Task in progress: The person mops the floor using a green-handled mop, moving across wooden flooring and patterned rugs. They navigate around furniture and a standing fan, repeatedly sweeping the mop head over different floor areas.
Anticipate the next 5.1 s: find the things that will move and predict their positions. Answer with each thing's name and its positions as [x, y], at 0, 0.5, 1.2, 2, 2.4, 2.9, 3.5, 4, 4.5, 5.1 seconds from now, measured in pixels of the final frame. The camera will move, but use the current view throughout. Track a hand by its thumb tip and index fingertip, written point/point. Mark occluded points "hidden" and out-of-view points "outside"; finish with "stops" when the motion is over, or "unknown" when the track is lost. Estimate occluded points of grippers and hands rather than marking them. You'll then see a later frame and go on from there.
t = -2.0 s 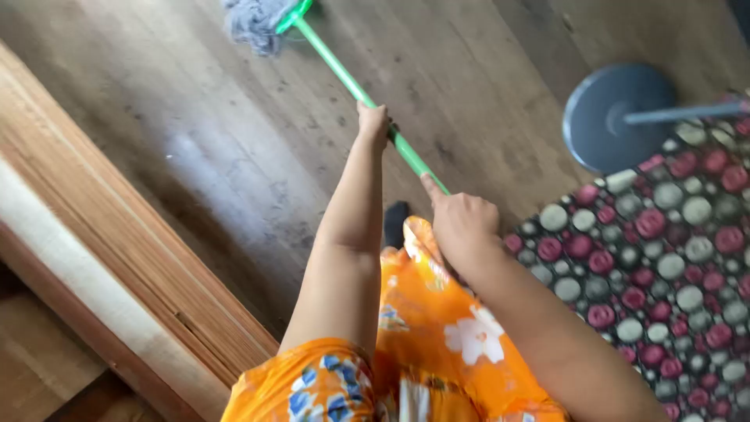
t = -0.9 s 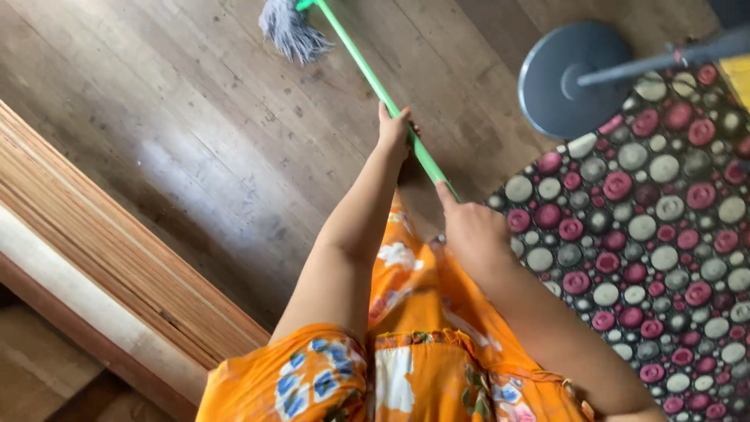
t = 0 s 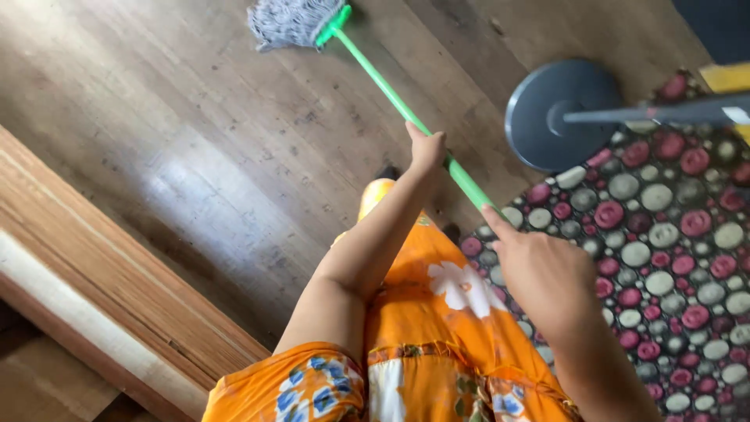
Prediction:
green-handled string mop: [398, 103] [488, 159] outside [446, 49] [463, 74] outside outside [558, 41] outside [542, 184]
left hand: [447, 135]/[404, 119] [524, 189]/[479, 171] [374, 32]/[341, 23] [482, 97]/[469, 78] [495, 119]/[484, 111] [411, 3]/outside [455, 47]/[424, 21] [552, 118]/[535, 80] [553, 61]/[537, 26] [524, 204]/[519, 206]
right hand: [505, 248]/[489, 215] [620, 330]/[613, 283] [426, 101]/[408, 70] [559, 196]/[551, 157] [569, 230]/[558, 193] [453, 78]/[438, 58] [484, 127]/[484, 94] [543, 207]/[543, 188] [548, 131]/[562, 105] [551, 378]/[578, 351]

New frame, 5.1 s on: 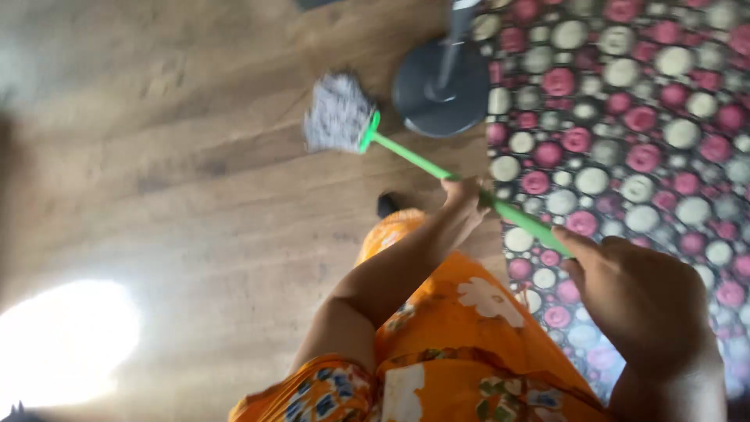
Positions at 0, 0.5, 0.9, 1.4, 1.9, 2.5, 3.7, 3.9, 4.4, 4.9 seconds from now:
green-handled string mop: [431, 168] [563, 261] [678, 289] [624, 296] [605, 329] outside outside outside outside outside
left hand: [456, 178]/[460, 180] [578, 293]/[573, 277] [659, 341]/[613, 269] [565, 319]/[570, 284] [535, 346]/[548, 304] outside/[560, 418] outside outside outside outside
right hand: [571, 271]/[562, 233] outside outside [535, 408]/[557, 386] outside/[545, 420] outside outside outside outside outside

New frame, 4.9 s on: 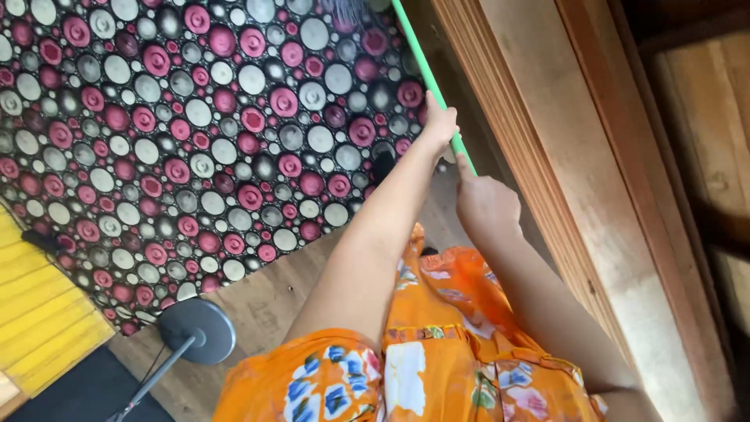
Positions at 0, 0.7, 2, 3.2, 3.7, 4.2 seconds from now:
green-handled string mop: [427, 75] outside outside outside outside outside
left hand: [453, 109]/[430, 92] outside outside outside outside outside
right hand: [464, 186]/[460, 158] outside outside outside outside outside

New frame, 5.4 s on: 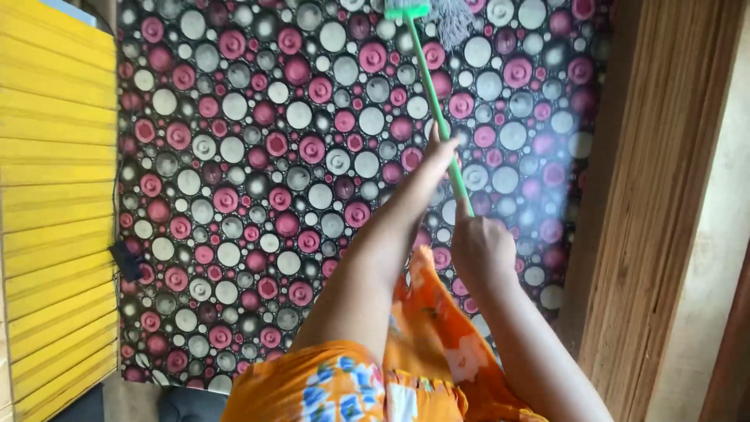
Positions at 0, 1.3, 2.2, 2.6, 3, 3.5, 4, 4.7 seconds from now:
green-handled string mop: [435, 105] [325, 126] [277, 250] [232, 256] [197, 152] [184, 171] [195, 310] [102, 194]
left hand: [458, 137]/[438, 121] [365, 153]/[351, 141] [331, 258]/[318, 241] [289, 264]/[283, 249] [260, 158]/[252, 154] [252, 179]/[245, 171] [267, 310]/[259, 293] [161, 184]/[164, 179]
right hand: [466, 230]/[466, 199] [336, 259]/[344, 219] [322, 405]/[318, 353] [279, 406]/[260, 359] [206, 276]/[205, 233] [183, 303]/[191, 260] outside/[235, 421] [131, 277]/[123, 250]

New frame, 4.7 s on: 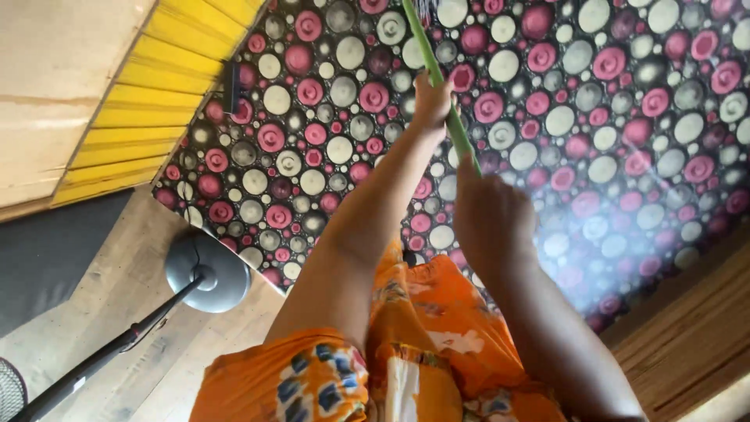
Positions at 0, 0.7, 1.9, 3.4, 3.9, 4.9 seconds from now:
green-handled string mop: [429, 59] [417, 116] [321, 112] [296, 246] [297, 250] [282, 345]
left hand: [451, 78]/[440, 69] [441, 141]/[422, 129] [352, 118]/[339, 107] [341, 240]/[329, 222] [338, 247]/[320, 227] [334, 310]/[319, 297]
right hand: [470, 190]/[471, 154] [475, 265]/[468, 229] [374, 217]/[366, 191] [387, 377]/[362, 335] [374, 385]/[356, 343] outside

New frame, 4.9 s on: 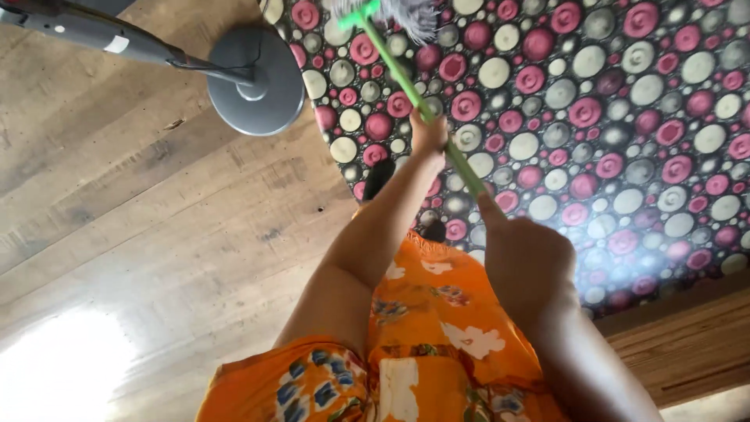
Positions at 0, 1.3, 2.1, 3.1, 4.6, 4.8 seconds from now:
green-handled string mop: [409, 89] [387, 211] [311, 40] [450, 226] [413, 332] [447, 304]
left hand: [443, 116]/[422, 105] [427, 243]/[413, 215] [329, 65]/[323, 73] [447, 284]/[447, 232] [391, 337]/[406, 322] [419, 298]/[434, 275]
right hand: [504, 233]/[489, 195] [479, 377]/[478, 333] [340, 173]/[339, 143] [416, 396]/[437, 367] outside outside

